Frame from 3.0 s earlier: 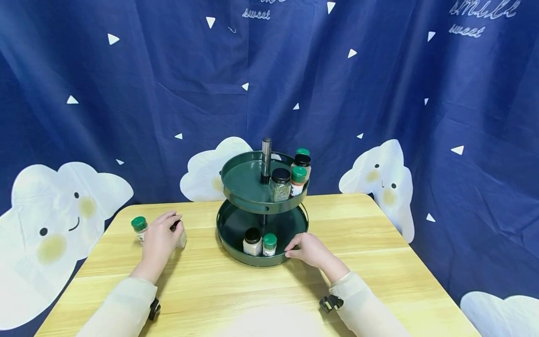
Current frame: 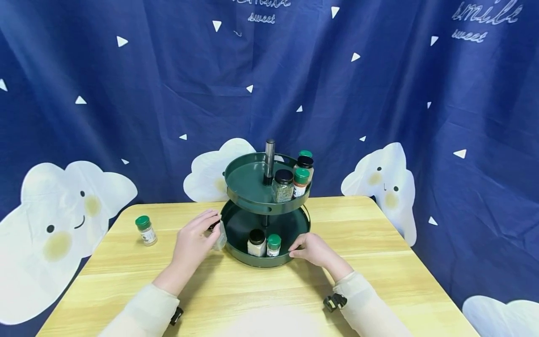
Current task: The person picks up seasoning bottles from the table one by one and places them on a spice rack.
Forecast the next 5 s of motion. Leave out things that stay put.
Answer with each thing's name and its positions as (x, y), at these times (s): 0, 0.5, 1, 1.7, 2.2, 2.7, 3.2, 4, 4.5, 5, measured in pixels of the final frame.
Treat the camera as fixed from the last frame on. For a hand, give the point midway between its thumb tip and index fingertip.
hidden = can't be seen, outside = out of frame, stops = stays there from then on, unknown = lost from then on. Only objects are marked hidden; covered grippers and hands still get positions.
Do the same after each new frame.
square spice jar with black lid: (218, 236) (228, 234) (234, 235) (239, 233) (240, 235) (242, 238) stops
left hand: (216, 221) (227, 219) (233, 219) (239, 219) (241, 222) (244, 227) (246, 231) (247, 234) stops

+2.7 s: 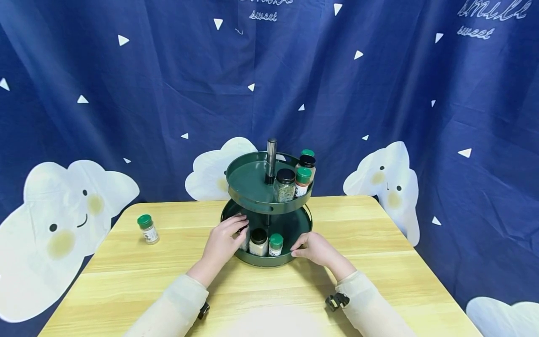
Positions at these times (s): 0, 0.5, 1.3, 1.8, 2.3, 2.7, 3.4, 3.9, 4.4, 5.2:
left hand: (246, 227) (248, 230) (249, 234) (250, 235) (250, 235) (247, 237) (241, 237) (230, 233) (217, 229) (198, 222)

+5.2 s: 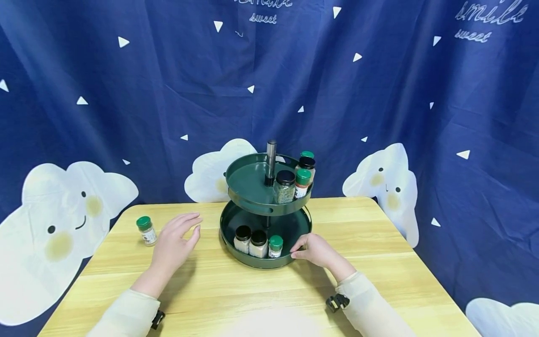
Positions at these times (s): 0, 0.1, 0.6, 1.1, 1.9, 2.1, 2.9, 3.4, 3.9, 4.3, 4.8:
left hand: (198, 224) (195, 224) (182, 223) (172, 220) (158, 220) (153, 221) (149, 218) (150, 216) (149, 218) stops

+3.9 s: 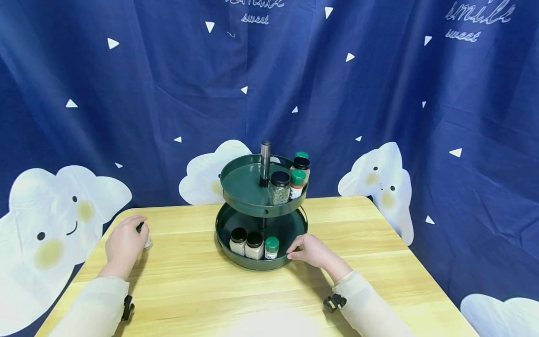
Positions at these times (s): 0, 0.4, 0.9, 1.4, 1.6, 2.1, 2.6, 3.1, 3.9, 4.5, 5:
small spice bottle with green cap: (144, 235) (145, 236) (145, 236) (148, 239) (149, 241) (155, 242) (159, 244) (165, 244) (174, 244) (181, 245) (186, 244)
left hand: (142, 222) (141, 224) (142, 225) (145, 227) (148, 229) (153, 230) (158, 231) (163, 231) (173, 231) (179, 233) (185, 232)

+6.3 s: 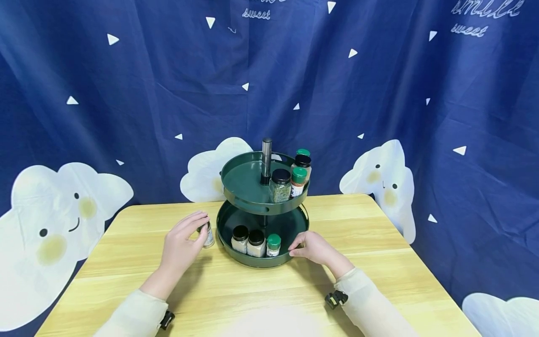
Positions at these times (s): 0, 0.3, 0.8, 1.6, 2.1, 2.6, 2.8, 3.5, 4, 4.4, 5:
small spice bottle with green cap: (206, 235) (211, 233) (217, 231) (225, 229) (227, 230) (228, 234) stops
left hand: (204, 223) (209, 221) (216, 219) (225, 217) (228, 218) (230, 225) (230, 226) (232, 230) stops

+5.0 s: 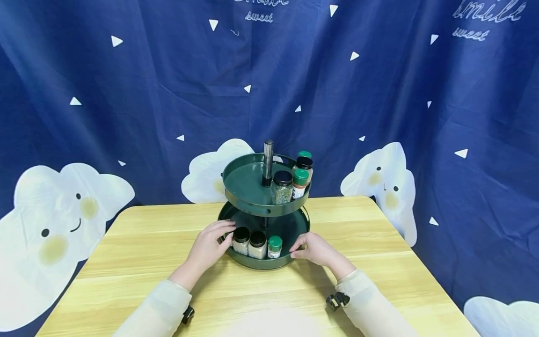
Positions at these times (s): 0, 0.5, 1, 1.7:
left hand: (233, 233) (229, 233) (226, 236) (219, 231)

